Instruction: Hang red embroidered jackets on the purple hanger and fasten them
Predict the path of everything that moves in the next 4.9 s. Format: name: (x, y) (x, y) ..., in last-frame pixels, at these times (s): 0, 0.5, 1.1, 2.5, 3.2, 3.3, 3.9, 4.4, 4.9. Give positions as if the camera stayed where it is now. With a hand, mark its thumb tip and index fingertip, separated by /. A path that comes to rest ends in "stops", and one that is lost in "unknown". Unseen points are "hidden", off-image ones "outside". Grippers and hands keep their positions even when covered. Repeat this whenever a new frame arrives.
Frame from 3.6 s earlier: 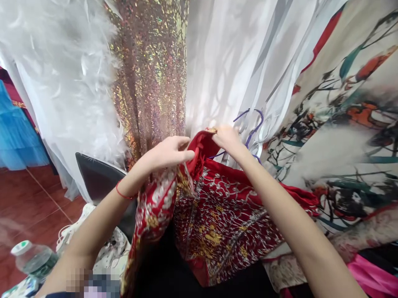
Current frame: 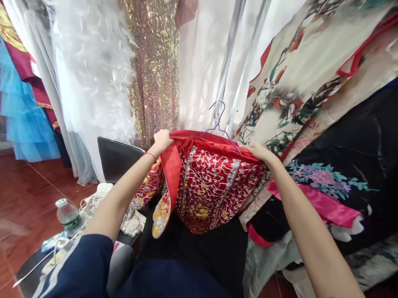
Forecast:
red and gold embroidered jacket: (167, 170) (168, 161) (197, 154) (197, 165) (203, 166) (204, 167) (201, 167) (199, 168) (202, 172)
left hand: (168, 137)/(166, 136) (173, 136)/(174, 135) (209, 153)/(206, 144) (233, 174)/(235, 161) (230, 198)/(226, 189) (235, 204)/(233, 195) (215, 192)/(207, 199) (218, 215)/(209, 217) (203, 196)/(201, 198)
right hand: (234, 142)/(244, 154) (242, 147)/(245, 147) (246, 164)/(243, 166) (245, 184)/(242, 187) (237, 164)/(234, 164) (237, 155)/(242, 147) (224, 151)/(231, 154) stops

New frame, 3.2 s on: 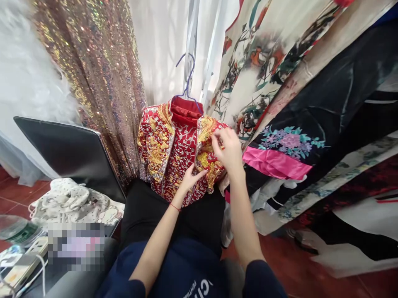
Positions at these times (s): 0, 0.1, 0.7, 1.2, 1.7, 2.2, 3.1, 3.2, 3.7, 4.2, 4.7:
red and gold embroidered jacket: (177, 145) (179, 146) (175, 147) (174, 148) (177, 152) (180, 152) (179, 155) (178, 154) (179, 155) (180, 149) (182, 150)
left hand: (207, 173)/(203, 165) (212, 178)/(210, 170) (191, 171)/(185, 179) (197, 191)/(188, 194) (180, 176)/(178, 179) (173, 173)/(173, 177) (160, 159)/(161, 160) (157, 157)/(159, 157) (167, 163)/(164, 159) (168, 166)/(167, 166) (182, 171)/(180, 174)
right hand: (213, 137)/(209, 138) (212, 127)/(217, 119) (199, 125)/(207, 128) (199, 126)/(206, 129) (198, 127)/(205, 129) (205, 119)/(205, 123) (192, 152)/(202, 163) (193, 151)/(201, 162) (189, 144)/(192, 130) (213, 136)/(214, 124) (180, 126)/(181, 134)

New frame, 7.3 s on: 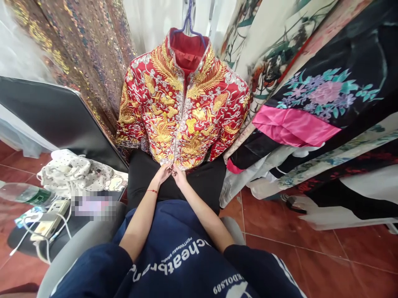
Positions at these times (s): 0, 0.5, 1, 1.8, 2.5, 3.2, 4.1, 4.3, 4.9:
right hand: (172, 164)/(174, 167) (173, 164)/(174, 167) (170, 165)/(171, 167) (168, 167)/(172, 167) (170, 165)/(174, 165) (169, 166)/(171, 167) (167, 165)/(168, 170) (165, 167)/(168, 171) (172, 143)/(171, 147)

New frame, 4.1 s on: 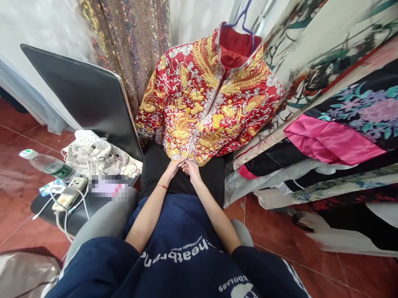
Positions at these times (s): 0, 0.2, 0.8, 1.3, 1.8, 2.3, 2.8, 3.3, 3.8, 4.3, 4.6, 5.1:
red and gold embroidered jacket: (206, 101) (207, 102) (209, 103) (206, 104) (205, 108) (202, 114) (204, 114) (209, 114) (208, 102) (205, 110) (207, 115) (203, 116)
right hand: (184, 159)/(184, 164) (182, 160)/(184, 165) (192, 138)/(191, 142) (189, 141)/(187, 145) (190, 128)/(185, 132) (208, 79)/(200, 93) (214, 81)/(208, 96) (267, 76)/(273, 75) (283, 50)/(273, 65) (270, 71)/(260, 87) (278, 72)/(263, 89) (277, 76)/(263, 85)

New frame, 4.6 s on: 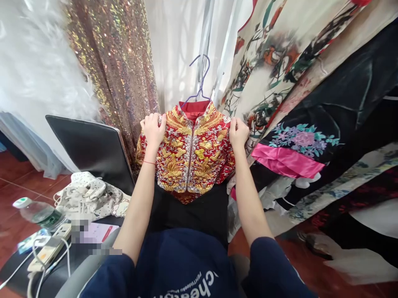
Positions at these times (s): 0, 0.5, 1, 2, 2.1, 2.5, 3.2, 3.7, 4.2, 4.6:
left hand: (165, 117)/(162, 122) (168, 118)/(163, 123) (170, 120)/(165, 124) (172, 123)/(166, 123) (172, 123)/(166, 123) (172, 122)/(166, 121) (185, 183)/(180, 187) (177, 176)/(179, 181) (175, 170)/(172, 177) (188, 136)/(173, 131)
right hand: (234, 119)/(230, 129) (235, 121)/(229, 126) (194, 129)/(193, 137) (194, 158)/(191, 166) (192, 167)/(188, 172) unknown

